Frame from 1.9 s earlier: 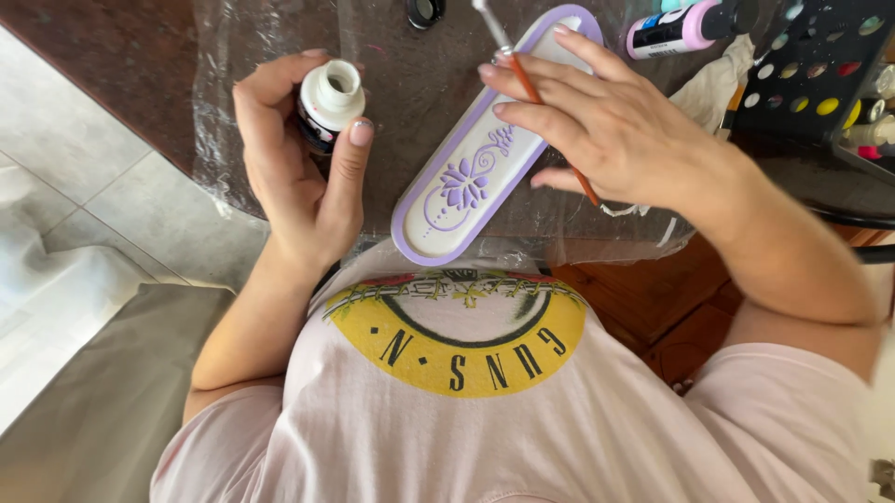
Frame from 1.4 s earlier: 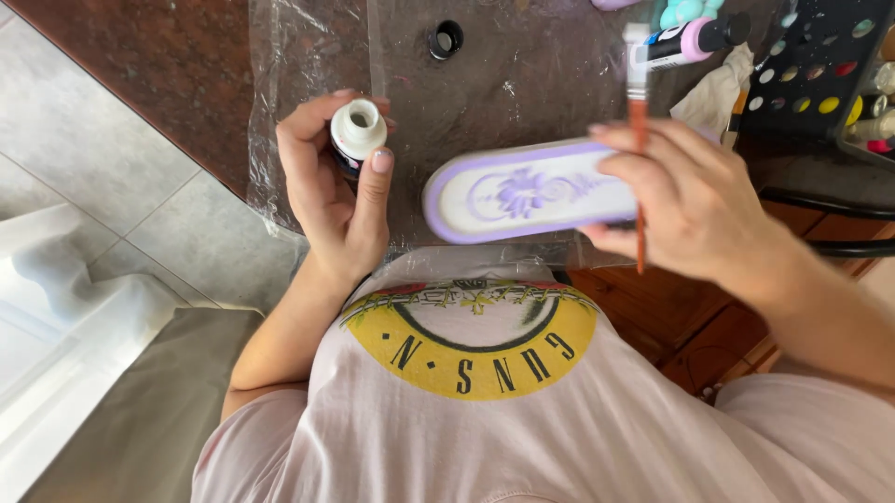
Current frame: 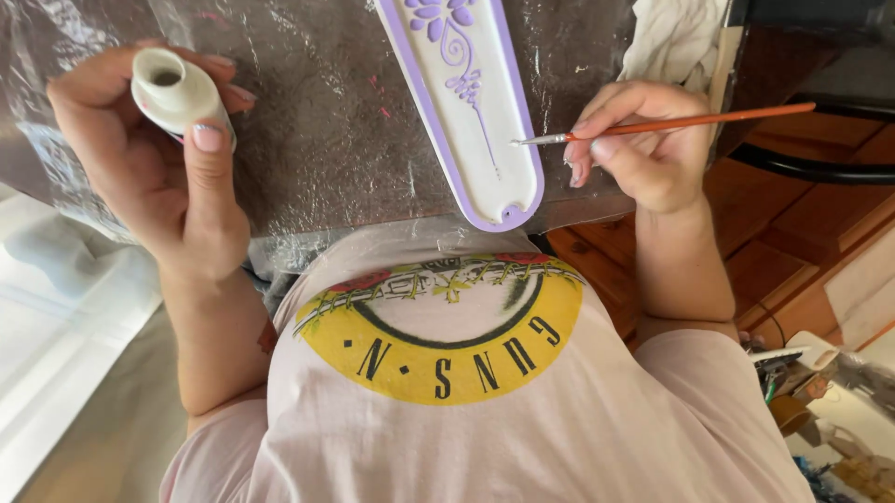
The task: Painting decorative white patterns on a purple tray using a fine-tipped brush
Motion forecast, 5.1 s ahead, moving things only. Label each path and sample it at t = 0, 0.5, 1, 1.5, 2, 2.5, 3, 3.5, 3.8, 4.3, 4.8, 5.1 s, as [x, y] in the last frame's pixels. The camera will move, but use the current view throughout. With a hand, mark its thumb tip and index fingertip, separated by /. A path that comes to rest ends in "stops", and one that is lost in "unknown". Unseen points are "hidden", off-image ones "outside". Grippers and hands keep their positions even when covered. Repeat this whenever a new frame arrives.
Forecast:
orange-handled paintbrush: [664, 124] [656, 140] [647, 139] [651, 137] [653, 141] [654, 149] [645, 144] [629, 236] [602, 236] [629, 238] [664, 218] [648, 209]
open white paint bottle: [182, 98] [195, 107] [191, 102] [188, 104] [188, 104] [188, 104] [192, 104] [201, 108] [211, 115] stops
left hand: [204, 122]/[157, 73] [224, 129]/[172, 80] [220, 124]/[167, 79] [217, 121]/[164, 82] [218, 121]/[159, 82] [216, 120]/[164, 80] [220, 124]/[166, 80] [230, 130]/[183, 80] [242, 136]/[200, 79] [239, 136]/[190, 73] stops
right hand: [593, 141]/[582, 135] [568, 150]/[560, 149] [561, 144]/[555, 150] [558, 146]/[554, 154] [562, 152]/[556, 161] [558, 161]/[552, 170] [560, 145]/[555, 152] [568, 200]/[556, 195] [551, 200]/[536, 191] [567, 199]/[557, 192] [588, 197]/[575, 192] [566, 193]/[555, 202]

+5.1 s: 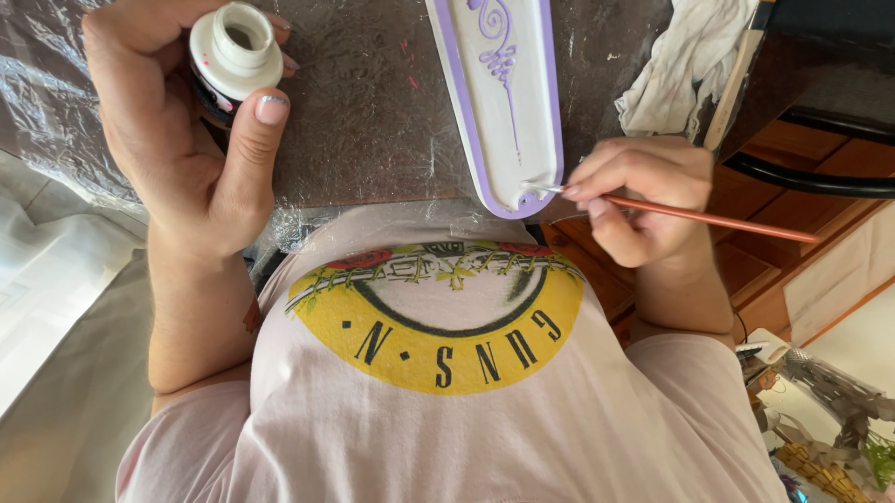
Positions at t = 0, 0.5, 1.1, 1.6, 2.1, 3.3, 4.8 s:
orange-handled paintbrush: [670, 211] [674, 228] [658, 246] [732, 211] [760, 179] [703, 239] outside
open white paint bottle: [235, 59] [235, 58] [240, 65] [259, 86] [391, 112] [391, 119] [356, 62]
left hand: [269, 89]/[216, 15] [269, 89]/[223, 17] [275, 95]/[229, 18] [317, 117]/[258, 33] [402, 130]/[403, 60] [421, 147]/[418, 77] [390, 99]/[354, 25]
right hand: [589, 189]/[575, 196] [595, 195]/[581, 197] [598, 199]/[586, 201] [673, 173]/[679, 157] [694, 169]/[666, 138] [660, 230]/[641, 194] outside

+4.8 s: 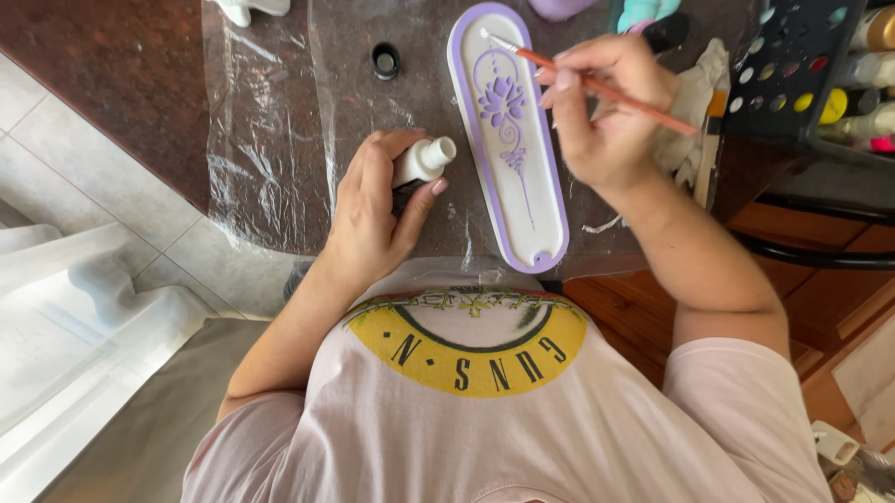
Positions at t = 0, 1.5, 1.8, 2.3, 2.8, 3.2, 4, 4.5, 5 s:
orange-handled paintbrush: [590, 82] [544, 95] [545, 96] [547, 99] [552, 99] [554, 101] [565, 108] [571, 118] [623, 107]
right hand: [565, 68]/[562, 64] [531, 84]/[530, 75] [533, 84]/[528, 77] [535, 85]/[527, 82] [538, 86]/[528, 83] [541, 89]/[531, 87] [549, 89]/[540, 96] [553, 100]/[545, 108] [603, 84]/[595, 84]

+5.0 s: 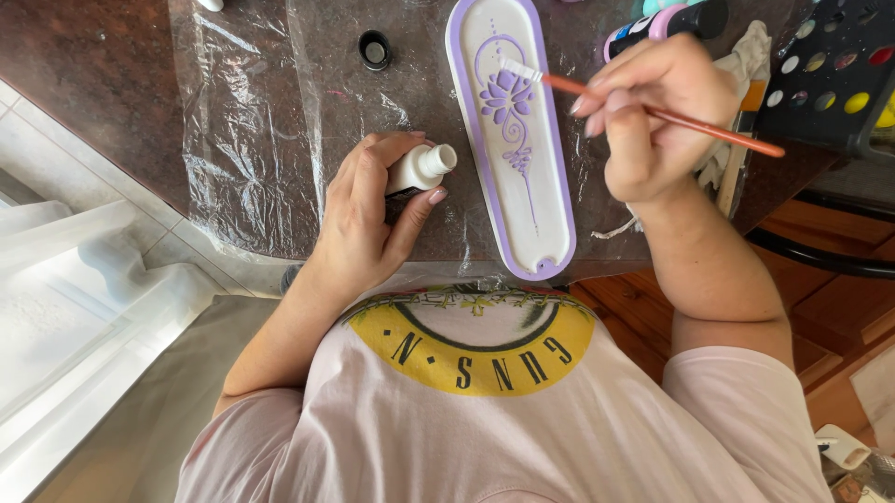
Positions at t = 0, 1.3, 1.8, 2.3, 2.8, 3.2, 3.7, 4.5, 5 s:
orange-handled paintbrush: [640, 108] [578, 76] [577, 87] [583, 98] [804, 117] [621, 262] [657, 253] [539, 92] [545, 92]
open white paint bottle: [415, 169] [421, 174] [421, 175] [421, 176] [423, 184] [428, 185] [425, 184] stops
left hand: [436, 192]/[415, 145] [442, 196]/[421, 149] [442, 197]/[421, 151] [441, 199]/[420, 152] [444, 203]/[426, 164] [442, 201]/[441, 155] [436, 199]/[436, 151] [428, 200]/[423, 149] [429, 200]/[424, 149]
right hand: [620, 82]/[611, 80] [572, 66]/[555, 61] [570, 77]/[562, 69] [578, 91]/[573, 81] [785, 125]/[803, 108] [563, 240]/[559, 231] [604, 231]/[596, 222] [535, 84]/[517, 65] [534, 87]/[526, 65]

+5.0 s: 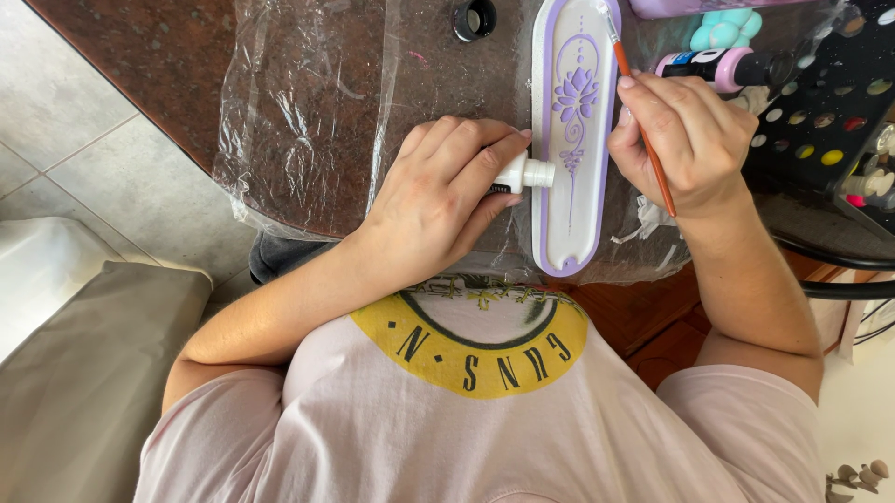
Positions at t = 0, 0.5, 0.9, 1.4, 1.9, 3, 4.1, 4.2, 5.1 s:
orange-handled paintbrush: [638, 110] [631, 123] [627, 132] [628, 155] [658, 130] [631, 132] [741, 246] [735, 252] [719, 117]
right hand: [630, 103]/[624, 80] [627, 113]/[623, 90] [622, 120]/[616, 101] [618, 141]/[617, 131] [643, 107]/[650, 106] [626, 106]/[624, 110] [723, 241]/[713, 236] [702, 226]/[688, 234] [702, 102]/[686, 90]

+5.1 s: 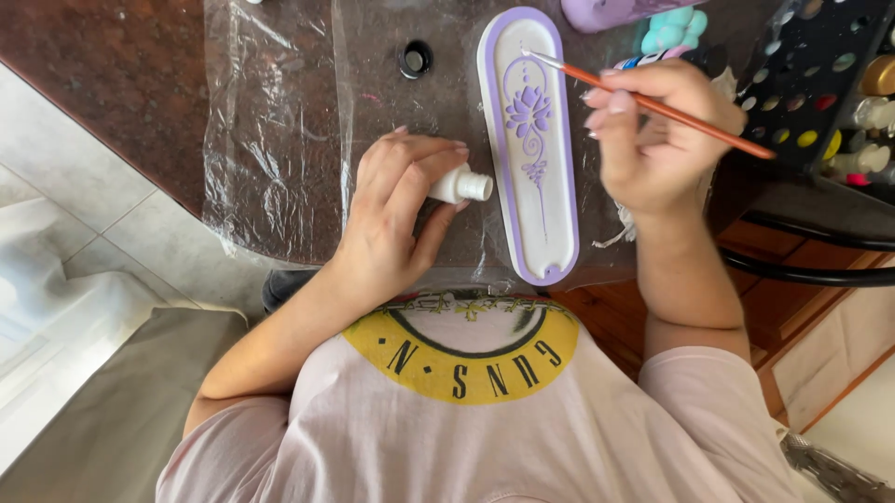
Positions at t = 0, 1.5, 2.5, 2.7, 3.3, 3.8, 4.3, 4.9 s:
orange-handled paintbrush: [646, 102] [604, 92] [584, 107] [583, 116] [590, 124] [577, 137] [587, 145] [618, 99]
right hand: [621, 91]/[614, 81] [579, 81]/[569, 76] [565, 94]/[554, 83] [563, 102]/[551, 96] [572, 107]/[557, 96] [557, 118]/[547, 112] [563, 125]/[553, 122] [593, 83]/[574, 87]

